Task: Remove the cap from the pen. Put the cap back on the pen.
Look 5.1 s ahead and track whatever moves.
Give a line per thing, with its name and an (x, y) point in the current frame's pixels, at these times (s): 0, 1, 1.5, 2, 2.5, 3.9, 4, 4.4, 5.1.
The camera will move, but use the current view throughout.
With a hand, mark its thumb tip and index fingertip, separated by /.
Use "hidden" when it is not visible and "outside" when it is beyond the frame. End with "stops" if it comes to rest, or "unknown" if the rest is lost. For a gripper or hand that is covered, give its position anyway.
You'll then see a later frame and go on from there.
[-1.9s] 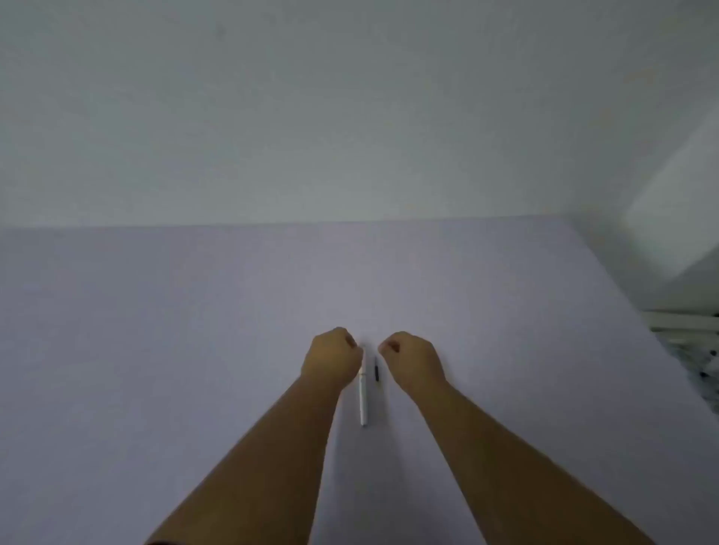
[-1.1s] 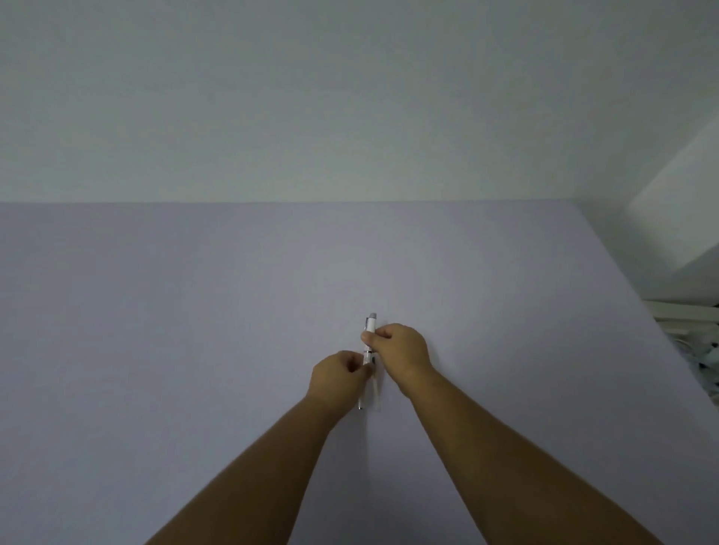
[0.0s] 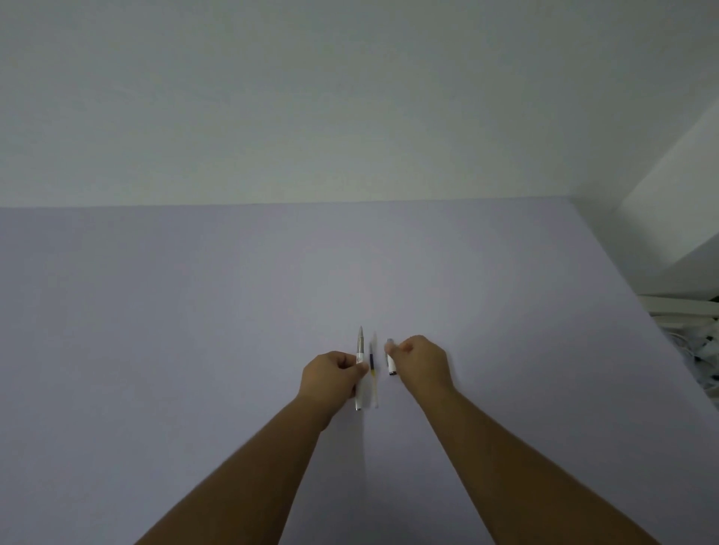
silver pen tip section: (361, 339) (380, 329) (378, 328) (378, 326) (377, 327) (380, 325) (381, 326) (417, 315) (405, 359)
left hand: (363, 363)/(363, 368) (376, 348)/(379, 363) (376, 350)/(376, 360) (375, 350)/(375, 359) (375, 349)/(375, 359) (375, 349)/(375, 356) (375, 349)/(376, 357) (370, 358)/(373, 365) (374, 365)/(373, 368)
right hand: (388, 340)/(399, 353) (368, 325)/(371, 325) (370, 323)/(369, 320) (372, 327)/(368, 318) (368, 322)/(371, 318) (379, 325)/(374, 308) (373, 327)/(374, 312) (414, 321)/(411, 314) (407, 338)/(406, 345)

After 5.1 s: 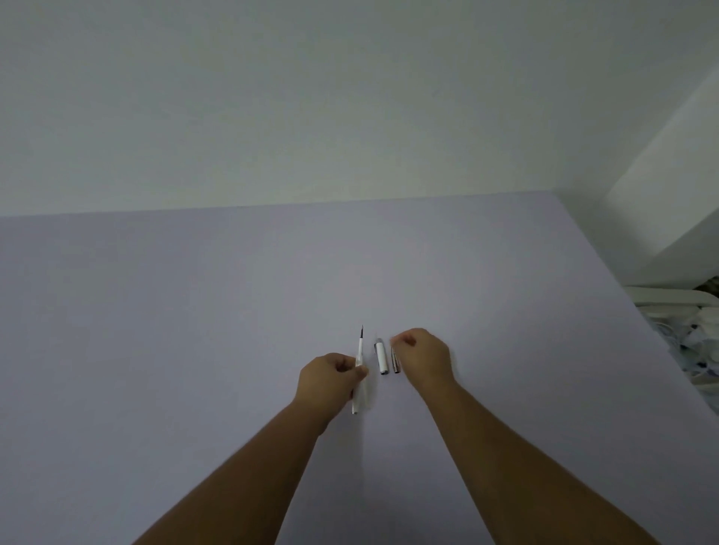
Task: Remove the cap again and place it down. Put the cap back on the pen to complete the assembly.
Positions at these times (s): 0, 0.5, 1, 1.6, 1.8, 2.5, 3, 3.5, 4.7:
white pen barrel: (357, 387) (360, 386) (350, 384) (326, 385) (332, 365) (355, 360) (355, 355) (356, 356) (369, 346)
silver pen tip section: (394, 358) (395, 360) (395, 360) (395, 360) (395, 360) (395, 360) (395, 360) (396, 320) (383, 328)
white ink refill: (361, 342) (413, 333) (411, 369) stops
clear refill with dark ink: (366, 388) (366, 388) (366, 388) (345, 357) (353, 340) (364, 344) (361, 333) (366, 336) hidden
left hand: (363, 366)/(362, 369) (367, 366)/(366, 368) (356, 364)/(354, 367) (328, 365)/(325, 364) (333, 368)/(326, 363) (357, 360)/(354, 357) (356, 357)/(353, 359) (357, 357)/(356, 357) (369, 344)/(368, 344)
right hand: (395, 337)/(395, 344) (417, 313)/(414, 327) (404, 347)/(412, 360) (361, 376)/(361, 365) (353, 340)/(356, 348) (367, 328)/(368, 339) (408, 342)/(403, 349) (398, 309)/(395, 312) (375, 321)/(372, 325)

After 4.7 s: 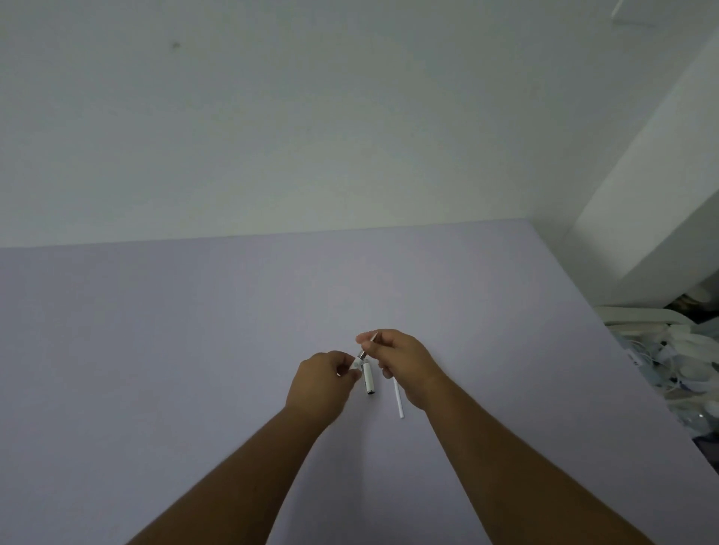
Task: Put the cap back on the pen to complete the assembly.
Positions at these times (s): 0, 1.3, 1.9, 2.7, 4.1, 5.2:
white pen cap: (368, 378) (368, 378) (368, 378) (368, 378) (382, 323) (368, 341)
left hand: (355, 363)/(355, 363) (357, 359)/(352, 361) (361, 354)/(354, 355) (353, 346)/(349, 349) (346, 370)/(345, 372) (352, 361)/(349, 361)
right hand: (361, 341)/(358, 345) (354, 328)/(360, 336) (358, 331)/(358, 332) (359, 332)/(357, 336) (384, 324)/(381, 314) (360, 335)/(361, 344)

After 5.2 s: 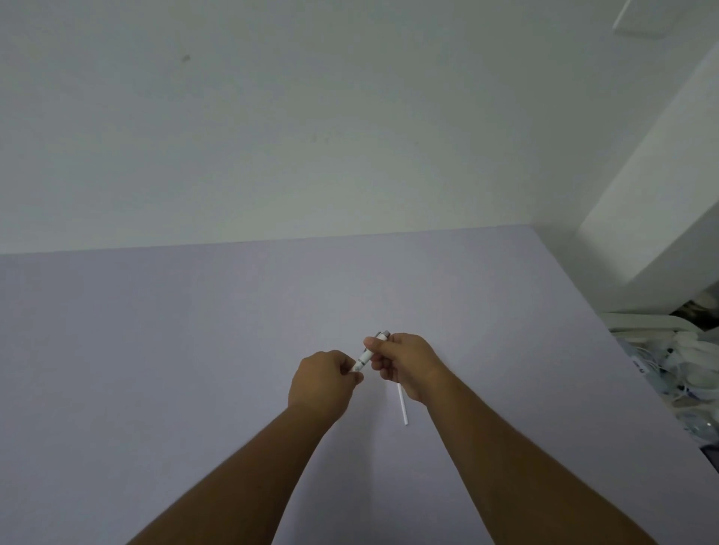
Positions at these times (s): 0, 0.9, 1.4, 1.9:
white pen barrel: (356, 367) (354, 403) (360, 416) (361, 417)
white pen cap: (373, 347) (357, 361) (360, 374) (360, 375)
white ink refill: (402, 400) (398, 381) (385, 394) (381, 397)
left hand: (357, 367)/(354, 367) (364, 388)/(355, 378) (369, 398)/(356, 389) (363, 397)/(354, 392)
right hand: (365, 342)/(366, 351) (403, 391)/(400, 384) (392, 400)/(389, 391) (385, 400)/(384, 395)

